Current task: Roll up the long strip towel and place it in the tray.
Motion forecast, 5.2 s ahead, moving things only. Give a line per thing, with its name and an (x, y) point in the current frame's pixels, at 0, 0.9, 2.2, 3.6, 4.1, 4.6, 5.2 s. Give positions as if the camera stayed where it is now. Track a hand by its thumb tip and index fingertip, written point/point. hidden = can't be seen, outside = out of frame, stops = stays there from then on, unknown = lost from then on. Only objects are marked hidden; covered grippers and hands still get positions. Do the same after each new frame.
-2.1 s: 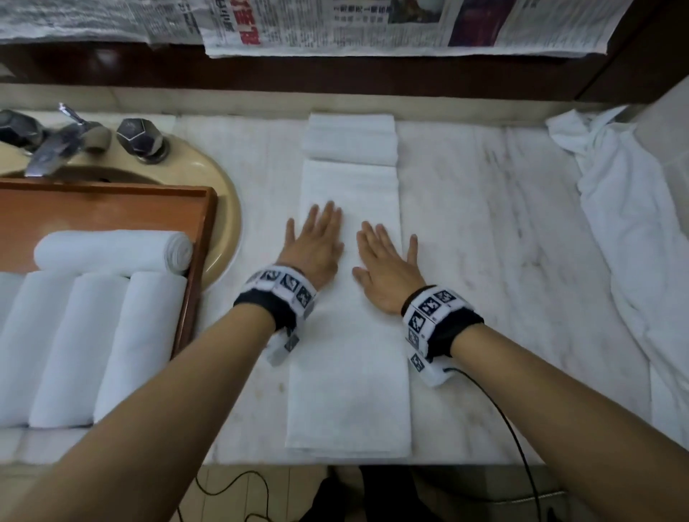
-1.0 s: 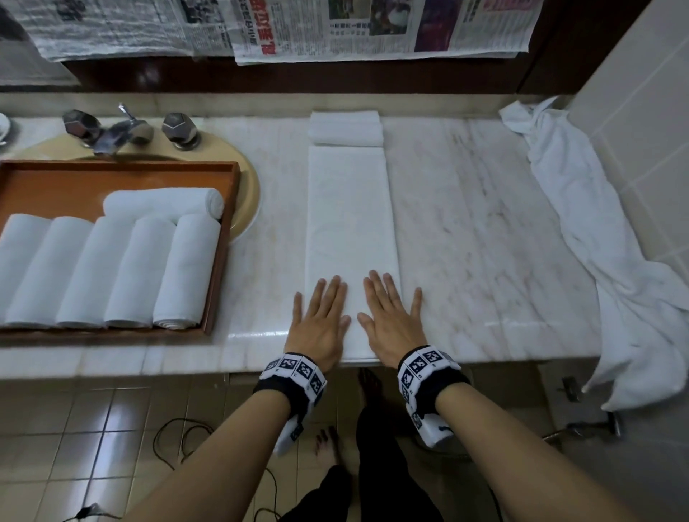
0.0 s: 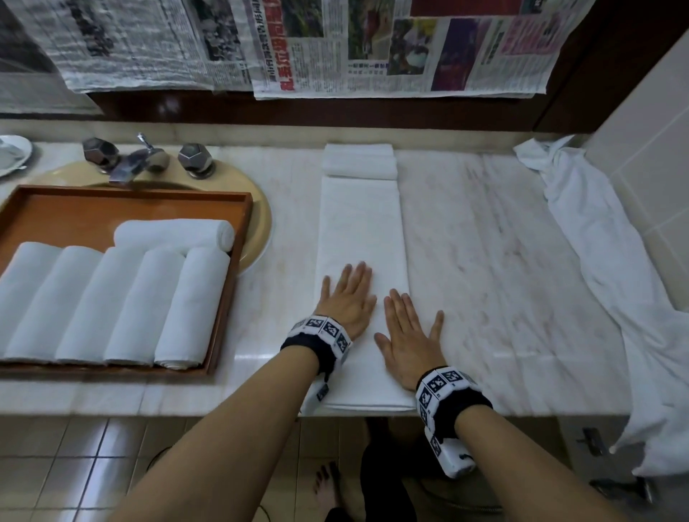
white towel: (362, 264) (361, 282) (364, 278) (364, 274) stops
left hand: (366, 289)/(358, 261) (336, 360)/(333, 325) (320, 379)/(322, 381) (328, 362)/(330, 365) (339, 366)/(332, 359) (328, 353)/(334, 355) (338, 368)/(335, 361)
right hand: (379, 332)/(391, 298) (386, 359)/(396, 324) (403, 376)/(407, 377) (411, 382)/(403, 377) (401, 386)/(394, 374) (398, 358)/(396, 359) (394, 378)/(391, 363)

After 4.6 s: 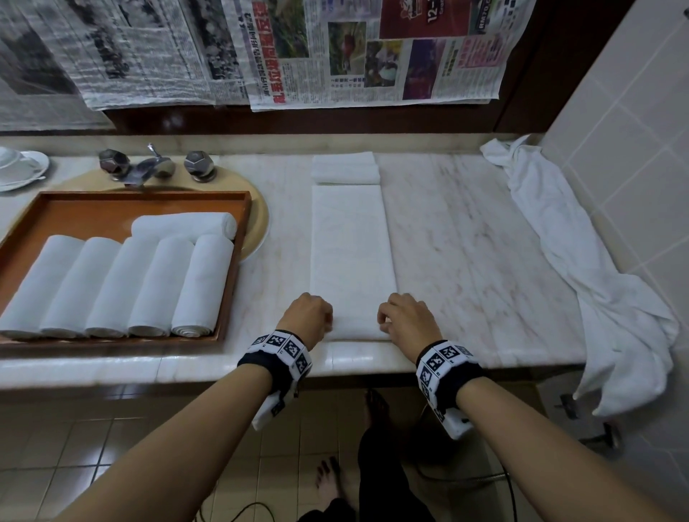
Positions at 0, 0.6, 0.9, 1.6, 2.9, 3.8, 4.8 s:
left hand: (323, 322)/(328, 324) (332, 334)/(329, 329) (336, 319)/(338, 311) (338, 331)/(334, 321) (333, 331)/(333, 323) (335, 320)/(342, 315) (328, 309)/(342, 300)
right hand: (384, 323)/(383, 324) (381, 340)/(378, 328) (381, 323)/(376, 314) (376, 335)/(371, 322) (377, 325)/(362, 306) (369, 312)/(352, 305) (369, 312)/(359, 298)

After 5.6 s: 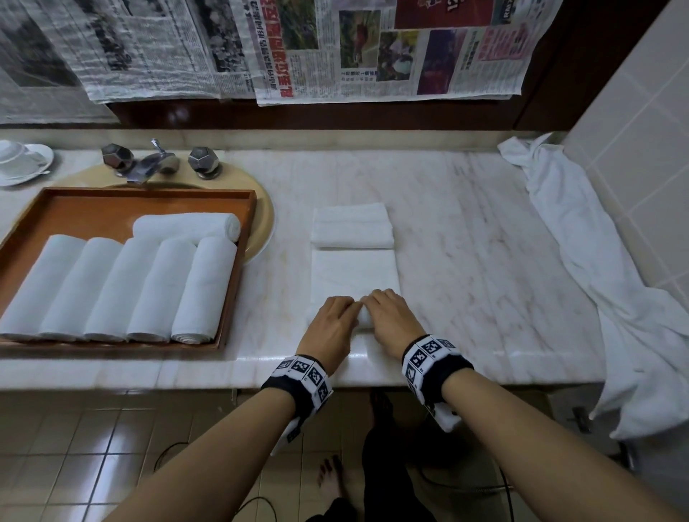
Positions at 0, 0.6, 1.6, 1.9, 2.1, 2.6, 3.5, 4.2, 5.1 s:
white towel: (354, 273) (353, 275) (359, 271) (356, 276) (357, 277) (357, 275) (359, 274) (361, 281) (366, 290)
left hand: (347, 325)/(358, 308) (344, 328)/(357, 308) (341, 310)/(355, 288) (345, 318)/(358, 292) (353, 316)/(360, 297) (342, 320)/(353, 306) (346, 303)/(357, 291) (345, 304)/(355, 287) (346, 313)/(364, 296)
right hand: (377, 313)/(364, 307) (387, 322)/(366, 301) (384, 307)/(370, 290) (379, 297)/(375, 273) (386, 273)/(392, 258) (382, 257)/(383, 236) (376, 323)/(370, 299) (377, 292)/(367, 283) (378, 309)/(370, 286)

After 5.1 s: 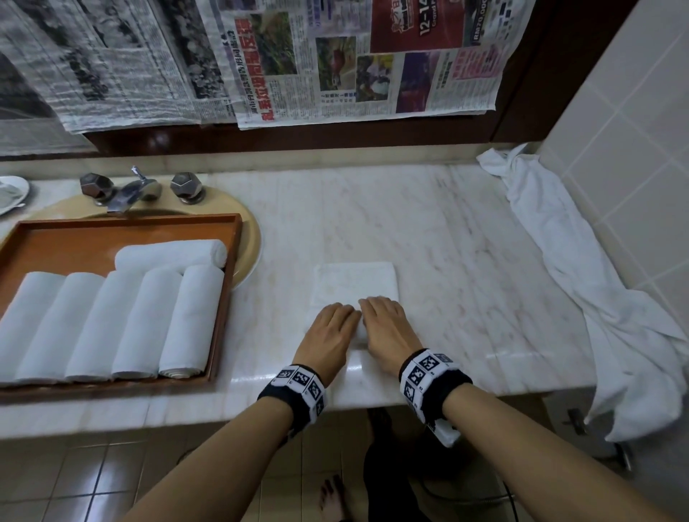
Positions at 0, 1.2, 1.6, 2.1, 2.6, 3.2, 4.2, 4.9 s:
white towel: (357, 310) (356, 298) (355, 291) (358, 285) (269, 217) (45, 243) (83, 262) (69, 261)
left hand: (339, 335)/(356, 316) (343, 323)/(349, 296) (349, 321)/(343, 264) (359, 305)/(351, 269) (297, 239)/(289, 208) (52, 256)/(54, 236) (79, 268)/(90, 256) (111, 262)/(114, 246)
right hand: (371, 328)/(361, 305) (374, 339)/(364, 284) (362, 319)/(361, 264) (358, 307)/(362, 273) (284, 245)/(294, 214) (157, 267)/(177, 237) (167, 275)/(182, 243) (161, 274)/(177, 242)

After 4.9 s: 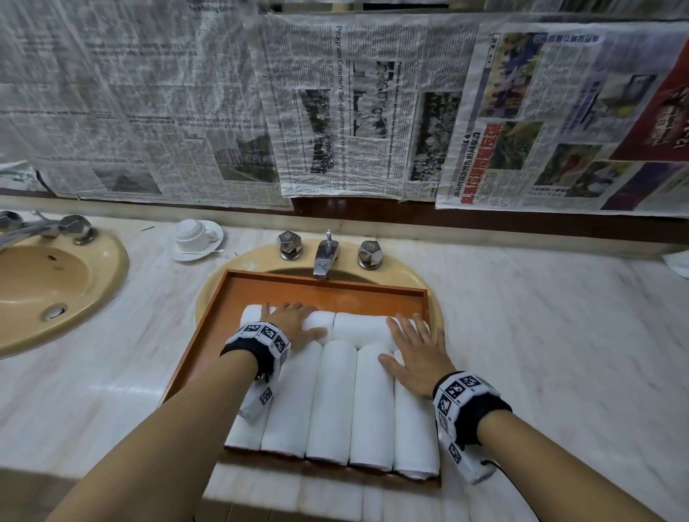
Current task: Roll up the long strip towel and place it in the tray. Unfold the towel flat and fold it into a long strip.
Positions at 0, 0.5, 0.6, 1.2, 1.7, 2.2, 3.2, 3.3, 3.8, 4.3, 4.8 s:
white towel: (679, 263) (679, 263) (679, 263) (679, 263) (679, 263) outside outside outside (678, 155) (630, 142) outside
left hand: (324, 329)/(316, 309) (306, 331)/(292, 304) (305, 333)/(292, 307) (337, 324)/(334, 316) outside/(688, 370) outside outside outside outside unknown
right hand: (382, 354)/(389, 319) (373, 355)/(390, 320) (372, 355)/(389, 320) (395, 356)/(400, 325) outside outside outside outside unknown

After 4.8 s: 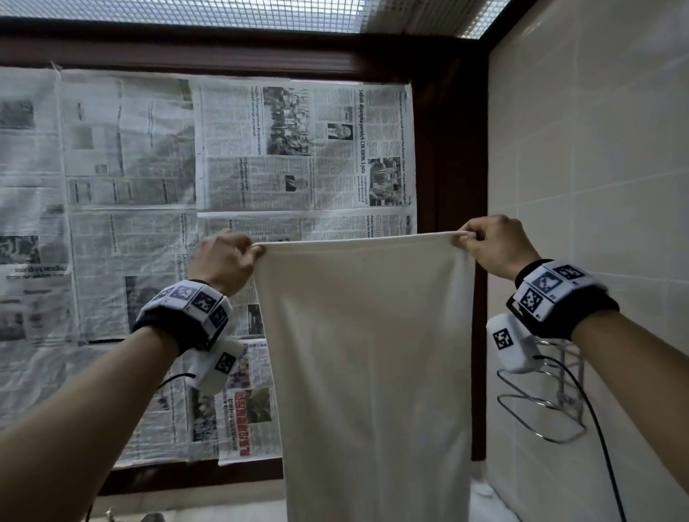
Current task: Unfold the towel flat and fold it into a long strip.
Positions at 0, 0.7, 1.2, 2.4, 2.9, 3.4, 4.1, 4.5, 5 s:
white towel: (371, 387) (344, 380) outside outside outside outside outside outside outside
left hand: (262, 239)/(255, 255) (236, 191)/(228, 205) (260, 414)/(262, 423) outside outside outside outside outside outside
right hand: (455, 233)/(458, 241) (443, 198)/(446, 209) (398, 404)/(398, 411) outside outside outside outside outside outside

